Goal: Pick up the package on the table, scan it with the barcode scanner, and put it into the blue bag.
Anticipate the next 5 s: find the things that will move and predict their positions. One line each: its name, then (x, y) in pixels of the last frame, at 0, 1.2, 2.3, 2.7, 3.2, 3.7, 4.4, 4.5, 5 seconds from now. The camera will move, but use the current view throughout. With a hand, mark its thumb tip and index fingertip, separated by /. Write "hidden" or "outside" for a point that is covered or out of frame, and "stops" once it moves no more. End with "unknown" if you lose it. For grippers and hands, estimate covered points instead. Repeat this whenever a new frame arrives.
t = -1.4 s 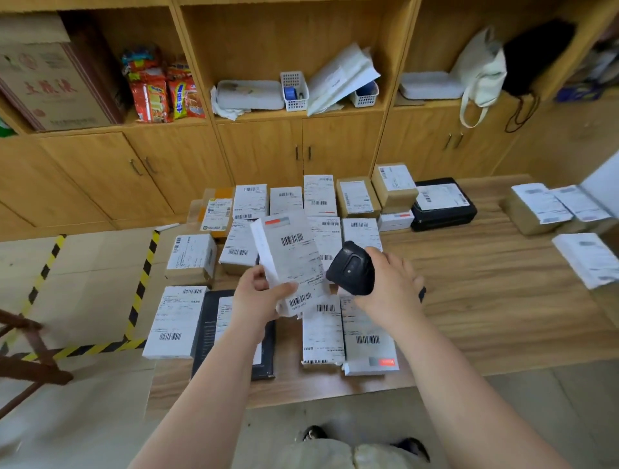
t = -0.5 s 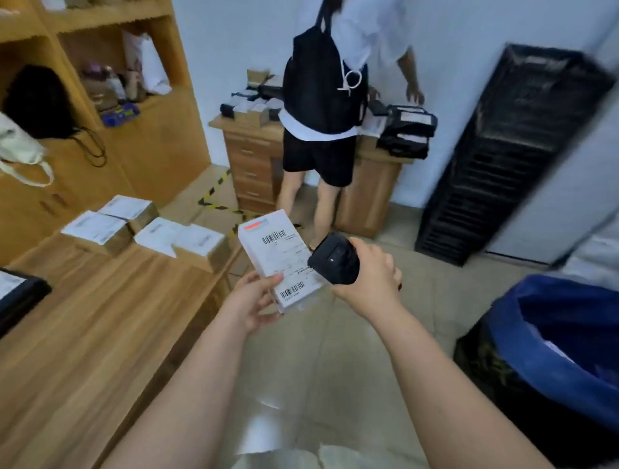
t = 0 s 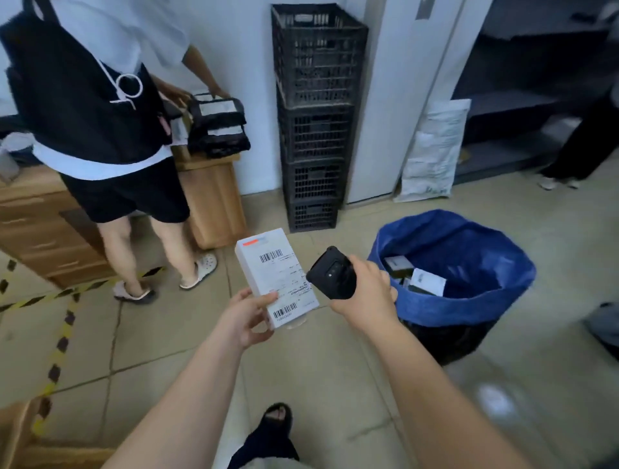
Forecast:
black handheld barcode scanner: (334, 274) (465, 236) (452, 260) (483, 232) (507, 239) (482, 342) outside outside hidden
long white box with red mark and hang tab: (277, 278) (421, 234) (439, 256) (447, 235) (447, 235) hidden hidden hidden hidden
left hand: (280, 298)/(264, 289) (418, 237)/(411, 235) (431, 255)/(439, 252) (453, 223)/(463, 219) (484, 228)/(511, 223) (496, 311)/(549, 326) outside outside unknown
right hand: (336, 296)/(341, 261) (453, 240)/(480, 236) (442, 262)/(465, 263) (471, 233)/(503, 235) (486, 239)/(534, 246) (451, 327)/(506, 368) outside outside unknown

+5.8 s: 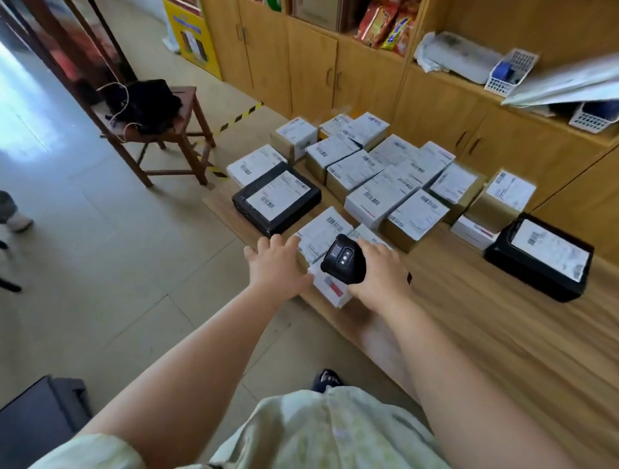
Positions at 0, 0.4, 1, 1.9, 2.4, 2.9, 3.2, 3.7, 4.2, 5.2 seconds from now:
black handheld barcode scanner: (345, 260) (362, 239) (369, 220) (382, 229) (381, 233) (388, 233) (425, 260) (510, 428) outside hidden
small white labeled package: (322, 234) (328, 226) (323, 204) (333, 204) (327, 202) (340, 200) (383, 207) (472, 355) outside hidden
left hand: (312, 271)/(296, 237) (332, 248)/(310, 216) (306, 221)/(318, 185) (313, 217)/(330, 181) (308, 213)/(328, 178) (334, 216)/(336, 175) (374, 228)/(379, 177) (441, 354)/(487, 327) outside unknown
right hand: (347, 286)/(357, 241) (366, 259)/(372, 223) (378, 235)/(376, 198) (388, 246)/(395, 204) (386, 251)/(397, 210) (383, 254)/(403, 218) (394, 271)/(441, 256) (466, 415)/(520, 437) outside unknown

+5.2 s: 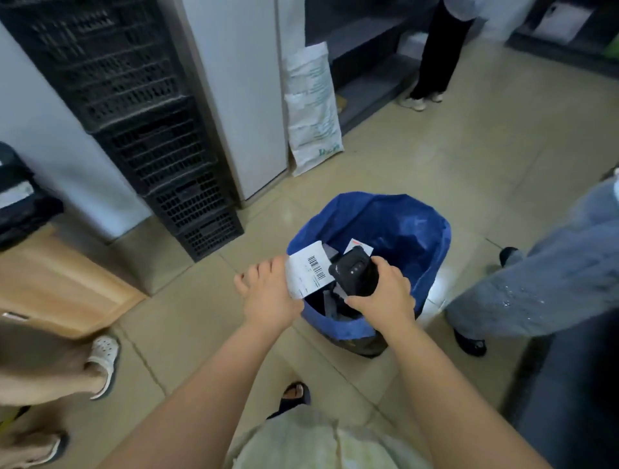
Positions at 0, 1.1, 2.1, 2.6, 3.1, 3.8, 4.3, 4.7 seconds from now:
black handheld barcode scanner: (355, 272) (384, 249) (376, 319) (374, 307) (385, 226) (370, 115) (271, 163) (32, 438)
small white labeled package: (306, 271) (356, 265) (355, 325) (352, 323) (352, 323) (352, 323) (352, 323) hidden
left hand: (297, 296)/(286, 260) (343, 269)/(351, 253) (342, 329)/(356, 317) (338, 316)/(350, 306) (352, 233)/(355, 213) (328, 127)/(313, 101) (222, 200)/(180, 180) outside
right hand: (346, 297)/(369, 258) (375, 255)/(397, 247) (365, 321)/(386, 323) (362, 309)/(384, 311) (372, 234)/(396, 224) (371, 137)/(376, 99) (286, 185)/(262, 132) (90, 460)/(4, 424)

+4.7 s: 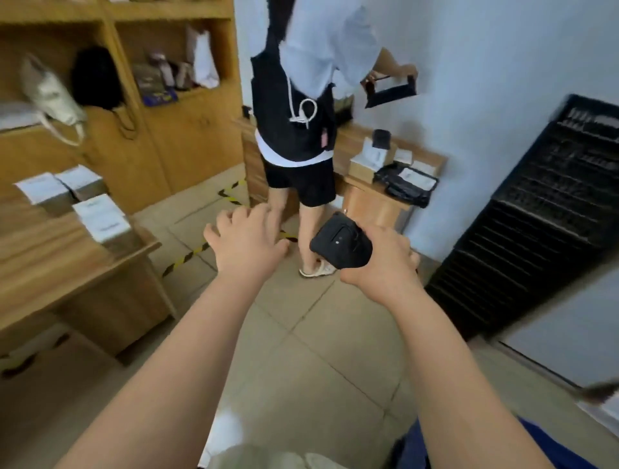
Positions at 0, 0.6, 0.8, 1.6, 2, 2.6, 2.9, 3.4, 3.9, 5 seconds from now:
black handheld barcode scanner: (341, 243) outside outside outside outside outside outside outside outside outside
black box with white shipping label: hidden outside outside outside outside outside outside outside (5, 279) outside
left hand: (287, 234)/(267, 204) outside outside outside outside outside outside outside outside outside
right hand: (334, 270)/(344, 231) outside outside outside outside outside outside outside outside outside

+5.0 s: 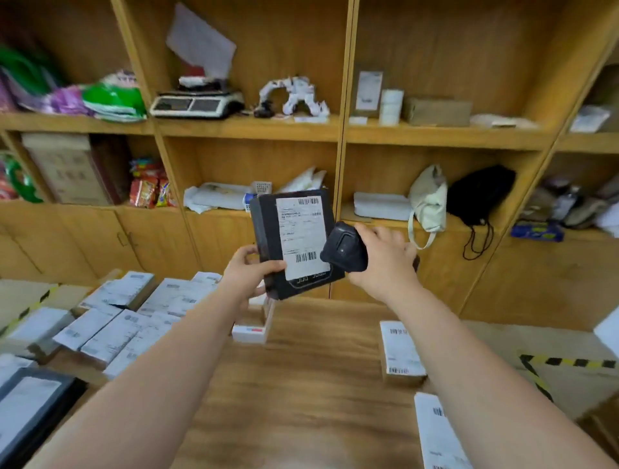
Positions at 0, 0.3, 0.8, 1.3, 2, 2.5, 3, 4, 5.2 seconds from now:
black handheld barcode scanner: (346, 249) (340, 153) (329, 123) (354, 123) (410, 220) outside hidden hidden hidden
black box with white shipping label: (298, 242) (275, 126) (250, 87) (274, 83) (347, 202) (522, 436) hidden hidden hidden
left hand: (285, 264)/(265, 251) (269, 150)/(238, 136) (246, 113)/(212, 99) (269, 110)/(239, 96) (343, 220)/(328, 222) (502, 457)/(489, 445) unknown
right hand: (349, 270)/(355, 222) (340, 172)/(348, 117) (336, 144)/(333, 83) (359, 143)/(364, 83) (395, 246)/(429, 200) outside unknown

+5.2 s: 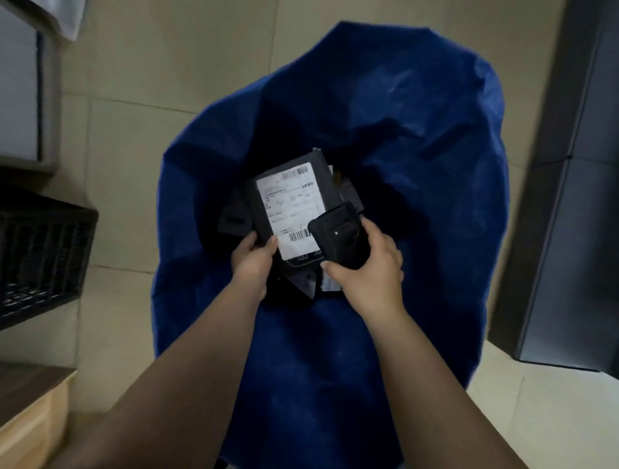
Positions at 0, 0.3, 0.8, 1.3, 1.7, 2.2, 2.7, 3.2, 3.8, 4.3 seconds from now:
black handheld barcode scanner: (339, 235) (370, 204) (364, 205) (411, 222) (597, 364) outside outside outside outside outside
black box with white shipping label: (293, 210) (375, 175) (391, 189) (391, 189) (391, 189) (391, 189) hidden hidden hidden hidden
left hand: (277, 237)/(263, 229) (344, 208)/(329, 197) (334, 224)/(330, 195) (348, 207)/(355, 154) (486, 301)/(537, 213) outside outside outside outside outside
right hand: (325, 261)/(361, 214) (354, 224)/(398, 191) (347, 226)/(388, 191) (382, 253)/(454, 200) (507, 397)/outside outside outside outside outside outside

